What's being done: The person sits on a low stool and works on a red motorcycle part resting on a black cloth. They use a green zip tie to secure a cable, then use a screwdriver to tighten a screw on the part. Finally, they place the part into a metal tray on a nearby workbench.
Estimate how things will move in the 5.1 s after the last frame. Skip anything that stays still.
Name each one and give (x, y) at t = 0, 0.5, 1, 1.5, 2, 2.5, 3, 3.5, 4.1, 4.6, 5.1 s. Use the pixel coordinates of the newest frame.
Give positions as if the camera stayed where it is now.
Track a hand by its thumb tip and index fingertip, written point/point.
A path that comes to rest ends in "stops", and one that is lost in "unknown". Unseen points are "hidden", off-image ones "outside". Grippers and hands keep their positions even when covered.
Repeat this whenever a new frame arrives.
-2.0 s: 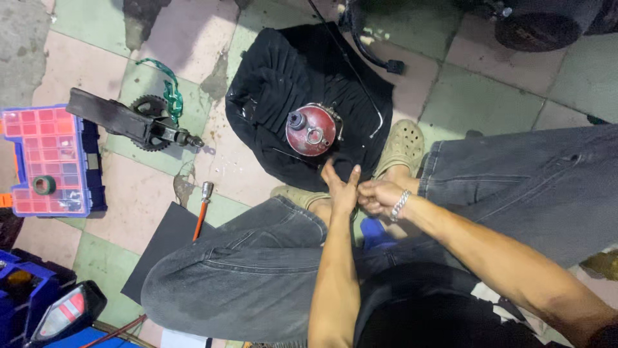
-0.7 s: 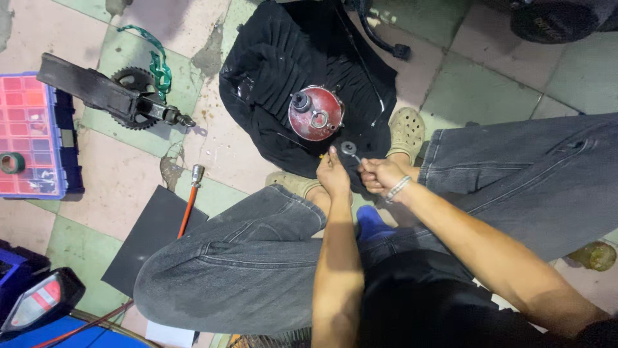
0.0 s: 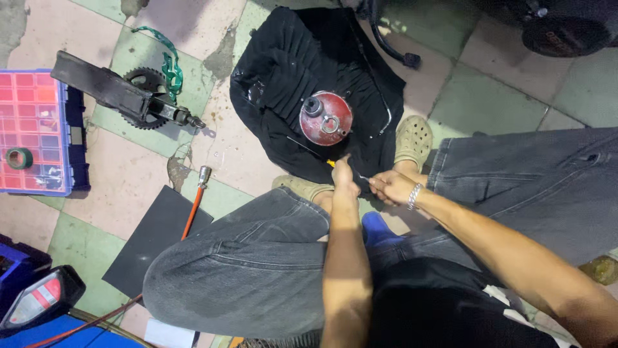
red round metal canister: (325, 118) (325, 118) (331, 90) (329, 106) (327, 111) (327, 108) (334, 104) (334, 101) (334, 111) (334, 111) (335, 125)
grey round cap with metal rod handle: (355, 174) (399, 114) (368, 56) (367, 76) (365, 77) (364, 71) (361, 71) (357, 73) (367, 67) (306, 131) (318, 133)
black pleated cloth: (317, 89) (317, 89) (304, 72) (301, 78) (301, 81) (301, 82) (294, 74) (299, 73) (319, 89) stops
left hand: (349, 153)/(356, 155) (304, 143)/(304, 147) (326, 130)/(327, 125) (312, 117)/(324, 114) (320, 133)/(324, 132) (321, 133)/(329, 131) (324, 126)/(321, 119) (317, 101)/(315, 102) (322, 137)/(308, 135) (317, 135)/(300, 120) (327, 138)/(315, 132)
right hand: (367, 185)/(370, 195) (398, 145)/(398, 141) (358, 98)/(364, 73) (359, 121)/(369, 93) (360, 118)/(367, 92) (363, 113)/(367, 87) (360, 115)/(358, 81) (351, 114)/(359, 82) (374, 84)/(378, 77) (349, 138)/(356, 118) (336, 154)/(345, 100)

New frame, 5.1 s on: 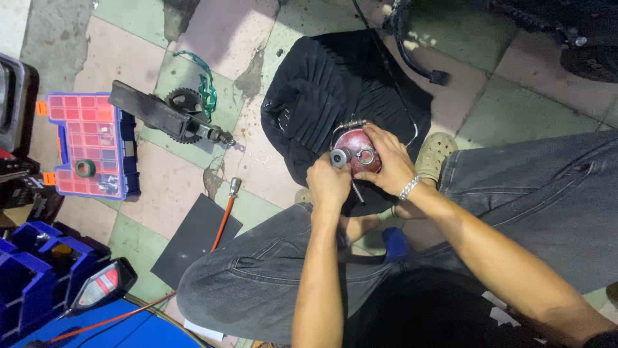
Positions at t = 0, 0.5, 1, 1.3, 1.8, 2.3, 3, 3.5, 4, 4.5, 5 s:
grey round cap with metal rod handle: (339, 158) (335, 158) (339, 158) (341, 157) (339, 160) (338, 160) (337, 160) (336, 160) (337, 162) (331, 156) (349, 179)
left hand: (348, 163)/(336, 156) (346, 161)/(334, 162) (329, 167)/(340, 146) (348, 164)/(347, 151) (333, 177)/(331, 170) (332, 174)/(331, 157) (334, 170)/(333, 153) (328, 175)/(328, 155) (348, 185)/(338, 178) (359, 169)/(355, 153) (381, 183)/(375, 183)
right hand: (357, 178)/(366, 126) (356, 177)/(364, 127) (355, 178)/(364, 128) (355, 179)/(365, 129) (355, 180)/(365, 129) (355, 180)/(365, 129) (353, 180)/(364, 129) (353, 180)/(364, 129) (358, 181)/(364, 130) (385, 152)/(396, 119) (394, 133)/(399, 118)

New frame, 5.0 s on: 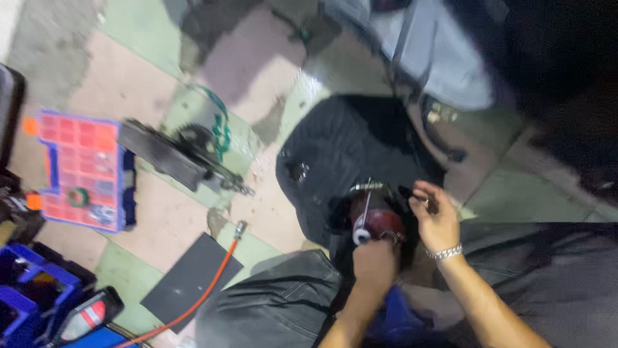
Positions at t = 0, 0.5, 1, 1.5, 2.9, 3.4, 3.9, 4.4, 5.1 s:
red round metal canister: (377, 222) (352, 236) (293, 286) outside outside outside outside hidden hidden
grey round cap with metal rod handle: (361, 235) (333, 250) (262, 310) outside hidden hidden hidden hidden hidden
left hand: (392, 245)/(386, 243) (370, 257)/(361, 260) (323, 309)/(313, 312) outside outside outside outside outside outside
right hand: (411, 201)/(418, 186) (407, 241)/(405, 222) (362, 264)/(356, 230) (35, 320)/(41, 258) (8, 100)/(7, 93) (24, 39)/(25, 37) outside outside outside

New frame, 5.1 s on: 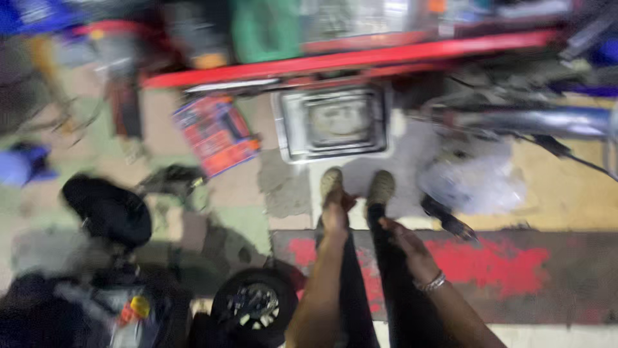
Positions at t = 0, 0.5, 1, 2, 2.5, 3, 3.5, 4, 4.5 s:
black pleated cloth: (108, 209) (108, 209) (108, 209) (108, 209) (108, 209) outside outside (151, 342) (149, 314)
small yellow-handled screwdriver: hidden hidden hidden hidden hidden outside outside (51, 336) outside
left hand: (337, 187)/(345, 188) (281, 214)/(279, 204) (263, 236)/(266, 231) (291, 311)/(291, 309) outside outside outside (144, 343)/outside outside
right hand: (402, 229)/(386, 223) (335, 223)/(304, 229) (259, 175)/(252, 185) outside outside outside outside (29, 332)/outside outside

